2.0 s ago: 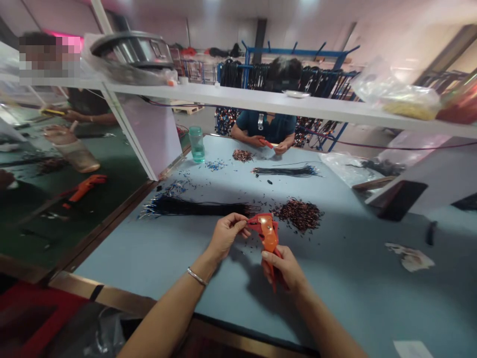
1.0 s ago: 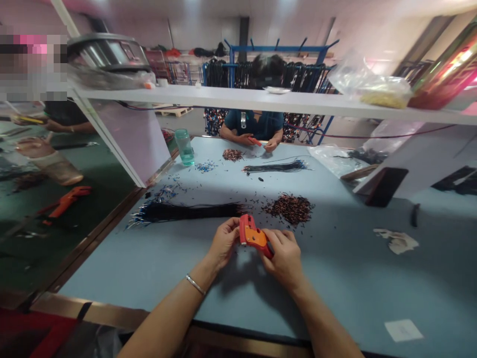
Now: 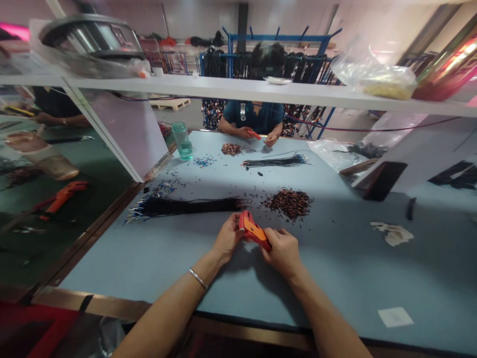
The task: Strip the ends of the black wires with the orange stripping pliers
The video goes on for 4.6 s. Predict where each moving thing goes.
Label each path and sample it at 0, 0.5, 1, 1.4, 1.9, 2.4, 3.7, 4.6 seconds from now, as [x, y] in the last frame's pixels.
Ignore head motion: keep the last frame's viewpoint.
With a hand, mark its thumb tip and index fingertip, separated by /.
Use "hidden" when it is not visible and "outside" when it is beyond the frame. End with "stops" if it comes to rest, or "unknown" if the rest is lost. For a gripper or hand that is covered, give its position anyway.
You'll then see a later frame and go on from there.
orange stripping pliers: [256, 233] [288, 215] [291, 216] [286, 219] [277, 244] [295, 255] [294, 253] [299, 253]
thin black wire: hidden hidden hidden hidden hidden hidden [194, 198] [176, 290]
left hand: [255, 228]/[248, 219] [238, 213]/[236, 212] [191, 205]/[191, 199] [196, 271]/[200, 249] [201, 280]/[206, 264] [198, 217]/[201, 207] [183, 204]/[188, 202] [178, 292]/[183, 287]
right hand: [265, 240]/[264, 240] [279, 224]/[276, 221] [282, 224]/[278, 221] [281, 228]/[274, 222] [269, 264]/[266, 251] [286, 265]/[282, 255] [287, 259]/[284, 255] [289, 258]/[288, 253]

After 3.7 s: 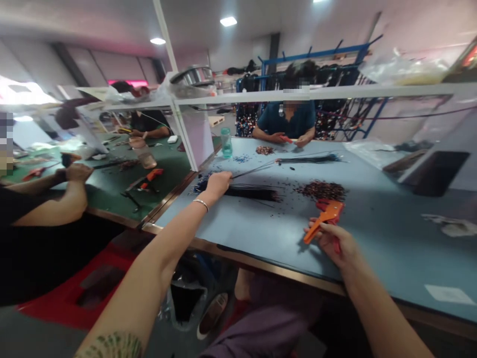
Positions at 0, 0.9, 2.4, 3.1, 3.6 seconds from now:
thin black wire: [237, 176] [224, 235] [229, 225] [231, 223] [234, 224]
left hand: [229, 180]/[232, 180] [226, 235]/[229, 236] [224, 227]/[224, 227] [227, 226]/[228, 228] [227, 227]/[228, 230]

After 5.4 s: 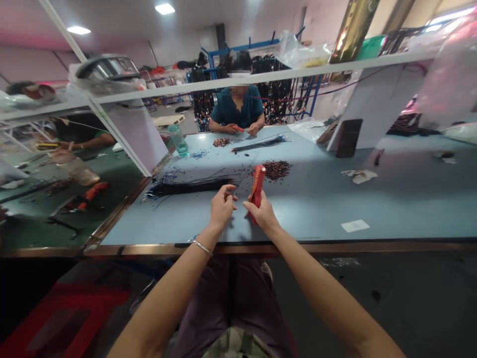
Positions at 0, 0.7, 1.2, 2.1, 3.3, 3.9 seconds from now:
orange stripping pliers: hidden [249, 196] [231, 183] [233, 184] [237, 185] [241, 186]
thin black wire: [219, 200] [275, 185] [338, 168] [326, 170] [301, 197] [307, 185]
left hand: [233, 196]/[235, 189] [252, 190]/[257, 193] [233, 177]/[243, 180] [237, 192]/[242, 185] [241, 196]/[247, 187] [242, 194]/[247, 201]

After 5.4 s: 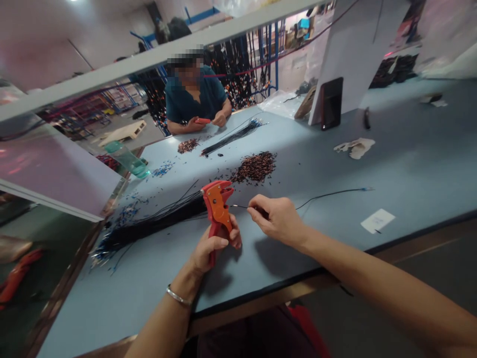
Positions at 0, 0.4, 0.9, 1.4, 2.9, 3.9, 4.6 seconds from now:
orange stripping pliers: [220, 212] [238, 221] [249, 231] [246, 228] [240, 215] [204, 207] [222, 217]
thin black wire: [304, 204] [309, 202] [303, 211] [304, 208] [312, 203] [322, 197] [325, 204]
left hand: [228, 244]/[236, 226] [232, 237]/[232, 220] [233, 243]/[236, 225] [230, 243]/[233, 225] [230, 234]/[237, 217] [206, 220]/[223, 212] [224, 243]/[239, 225]
right hand: [251, 209]/[252, 213] [248, 206]/[249, 211] [247, 221]/[248, 220] [243, 223]/[249, 227] [243, 215]/[250, 219] [260, 203]/[254, 205] [261, 195]/[260, 197]

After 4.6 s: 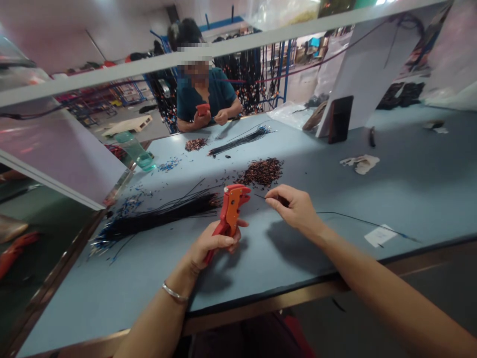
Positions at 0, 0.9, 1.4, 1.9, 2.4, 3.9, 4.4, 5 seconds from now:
orange stripping pliers: [230, 216] [236, 224] [236, 223] [237, 224] [237, 224] [240, 220] [245, 227] [239, 222]
thin black wire: [334, 213] [332, 207] [329, 211] [330, 208] [329, 207] [324, 209] [329, 208] [326, 199]
left hand: [232, 241]/[246, 225] [231, 254]/[255, 235] [233, 254]/[257, 233] [232, 254]/[257, 235] [238, 251]/[256, 241] [241, 237]/[241, 224] [240, 243]/[243, 224] [235, 255]/[259, 234]
right hand: [270, 198]/[268, 201] [268, 206]/[261, 207] [269, 206]/[261, 209] [270, 208]/[264, 211] [272, 208]/[265, 212] [267, 205]/[266, 209] [270, 201]/[269, 205] [274, 202]/[268, 207]

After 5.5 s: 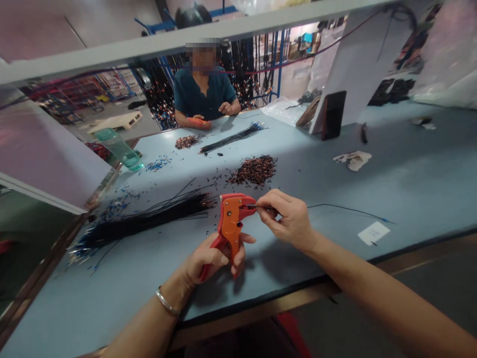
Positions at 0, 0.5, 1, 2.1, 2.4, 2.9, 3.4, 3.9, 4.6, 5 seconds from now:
orange stripping pliers: [230, 227] [229, 226] [230, 226] [224, 219] [248, 231] [249, 232] [248, 233] [249, 233] [247, 229] [241, 222]
thin black wire: [319, 205] [319, 206] [318, 211] [318, 209] [317, 213] [312, 215] stops
left hand: [226, 265]/[253, 241] [234, 255]/[250, 248] [238, 253]/[246, 254] [233, 240]/[232, 222] [231, 245]/[237, 225] [230, 243]/[235, 223] [230, 245]/[236, 224] [230, 245]/[236, 225] [229, 245]/[236, 235] [229, 241]/[233, 240]
right hand: [263, 208]/[258, 212] [263, 208]/[258, 213] [263, 209]/[259, 213] [259, 206]/[259, 211] [254, 212]/[254, 215] [248, 229]/[254, 226] [246, 230]/[252, 228] [246, 232]/[249, 229] [247, 234]/[250, 230] [243, 225]/[242, 225]

